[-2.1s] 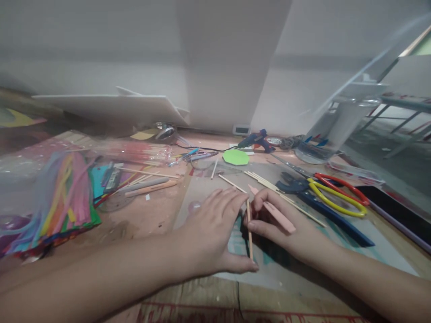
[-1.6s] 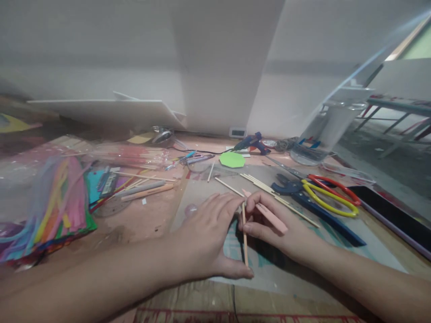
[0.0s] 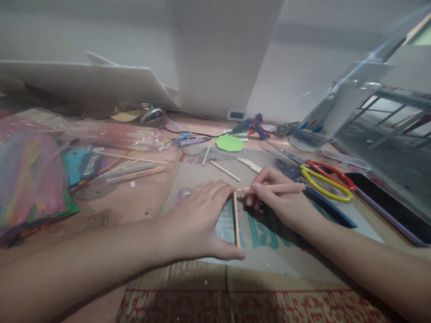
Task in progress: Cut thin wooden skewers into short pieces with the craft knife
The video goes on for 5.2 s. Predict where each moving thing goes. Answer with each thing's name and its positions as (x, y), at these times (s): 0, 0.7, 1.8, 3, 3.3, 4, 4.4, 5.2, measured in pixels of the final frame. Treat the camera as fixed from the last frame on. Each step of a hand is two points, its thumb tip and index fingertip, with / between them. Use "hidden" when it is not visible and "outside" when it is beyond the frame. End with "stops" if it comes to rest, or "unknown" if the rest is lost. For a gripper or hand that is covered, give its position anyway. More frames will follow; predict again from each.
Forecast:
left hand: (242, 259)/(241, 197) (242, 259)/(238, 198) (243, 262)/(237, 200) (242, 262)/(238, 202) (243, 262)/(239, 199) (243, 260)/(240, 198) (242, 259)/(239, 200) (244, 255)/(243, 182)
right hand: (247, 183)/(257, 193) (248, 185)/(259, 194) (246, 185)/(257, 194) (246, 186)/(255, 198) (245, 183)/(254, 195) (247, 181)/(257, 193) (245, 185)/(259, 196) (239, 204)/(254, 197)

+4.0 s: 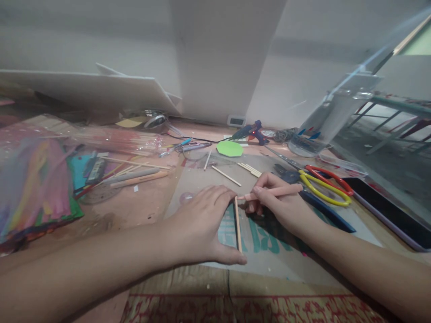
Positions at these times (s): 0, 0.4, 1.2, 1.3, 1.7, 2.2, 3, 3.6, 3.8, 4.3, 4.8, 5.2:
pink pen-shaped craft tool: (271, 193) (271, 196) (267, 198) (267, 200) (289, 186) (274, 191) (283, 185) (274, 201) (274, 200) (293, 191) (277, 190) (275, 191)
left hand: (244, 264)/(241, 203) (244, 264)/(239, 205) (245, 260)/(244, 187) (244, 259)/(245, 185) (245, 269)/(239, 196) (244, 270)/(241, 201) (245, 265)/(243, 198) (245, 261)/(243, 190) (245, 260)/(244, 189) (245, 265)/(241, 199) stops
right hand: (248, 186)/(257, 198) (246, 190)/(259, 200) (240, 208)/(254, 201) (239, 210)/(253, 202) (277, 171)/(254, 175) (248, 190)/(255, 198) (259, 175)/(251, 182) (242, 209)/(252, 197) (241, 211)/(251, 198) (264, 175)/(247, 183) (250, 183)/(257, 195) (250, 187)/(257, 195)

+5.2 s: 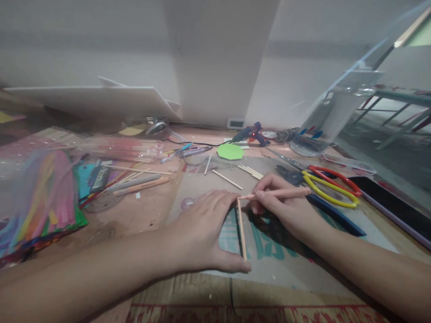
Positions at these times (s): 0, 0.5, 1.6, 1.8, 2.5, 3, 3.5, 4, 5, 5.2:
pink pen-shaped craft tool: (276, 194) (276, 192) (277, 203) (277, 205) (276, 210) (277, 214) (275, 213) (276, 218) (275, 221) (276, 225)
left hand: (248, 273)/(245, 202) (248, 272)/(244, 203) (248, 270)/(240, 203) (247, 269)/(239, 202) (246, 261)/(236, 204) (247, 267)/(236, 204) stops
right hand: (251, 190)/(258, 198) (251, 188)/(258, 197) (249, 200)/(259, 210) (248, 204)/(259, 212) (247, 210)/(257, 219) (248, 219)/(257, 227) (245, 216)/(257, 224) (246, 224)/(257, 231) (248, 228)/(258, 234) (249, 237)/(263, 241)

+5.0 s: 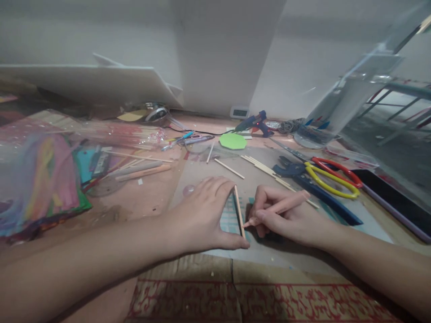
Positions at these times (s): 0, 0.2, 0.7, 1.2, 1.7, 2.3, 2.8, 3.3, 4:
short wooden stick: (240, 213) (240, 211) (243, 199) (246, 206) (241, 205) stops
pink pen-shaped craft tool: (277, 209) (278, 213) (280, 196) (274, 195) (275, 191) (280, 206) (282, 211) stops
left hand: (246, 250)/(235, 194) (248, 250)/(237, 192) (246, 235)/(239, 166) (247, 242)/(249, 172) (245, 236)/(242, 176) (242, 234)/(236, 178) stops
right hand: (250, 215)/(259, 221) (250, 223)/(264, 227) (250, 199)/(262, 197) (244, 208)/(256, 197) (257, 180)/(251, 185) (245, 212)/(264, 216) (248, 216)/(261, 223) stops

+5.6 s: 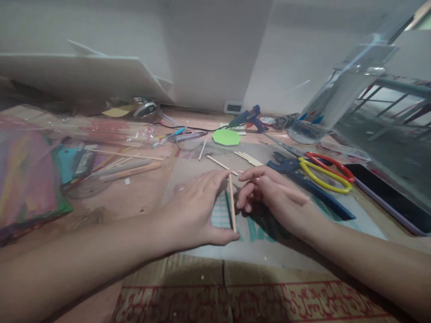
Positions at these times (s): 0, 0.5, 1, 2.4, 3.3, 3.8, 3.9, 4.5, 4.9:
pink pen-shaped craft tool: (281, 188) (276, 203) (277, 210) (278, 213) (277, 208) (275, 205) stops
right hand: (256, 176)/(242, 182) (241, 210)/(255, 213) (241, 218)/(254, 219) (243, 221)/(256, 223) (241, 210)/(253, 218) (239, 204)/(251, 213) (239, 204)/(251, 213) (239, 203)/(251, 212) (238, 200)/(252, 208)

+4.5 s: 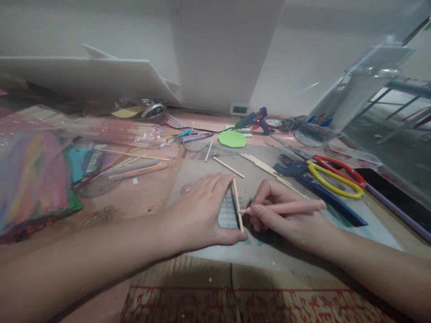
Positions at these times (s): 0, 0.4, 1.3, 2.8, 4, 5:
short wooden stick: (238, 205) (239, 207) (239, 208) (240, 209) (249, 216) (244, 219)
pink pen-shaped craft tool: (284, 208) (285, 207) (283, 205) (278, 189) (285, 190) (290, 194)
left hand: (242, 235)/(236, 181) (243, 238)/(236, 183) (243, 238)/(236, 183) (243, 241)/(239, 186) (244, 255)/(254, 182) (242, 255)/(244, 193)
right hand: (246, 206)/(259, 216) (245, 204)/(260, 212) (246, 202)/(259, 210) (249, 184)/(255, 192) (250, 196)/(262, 189) (252, 191)/(265, 196)

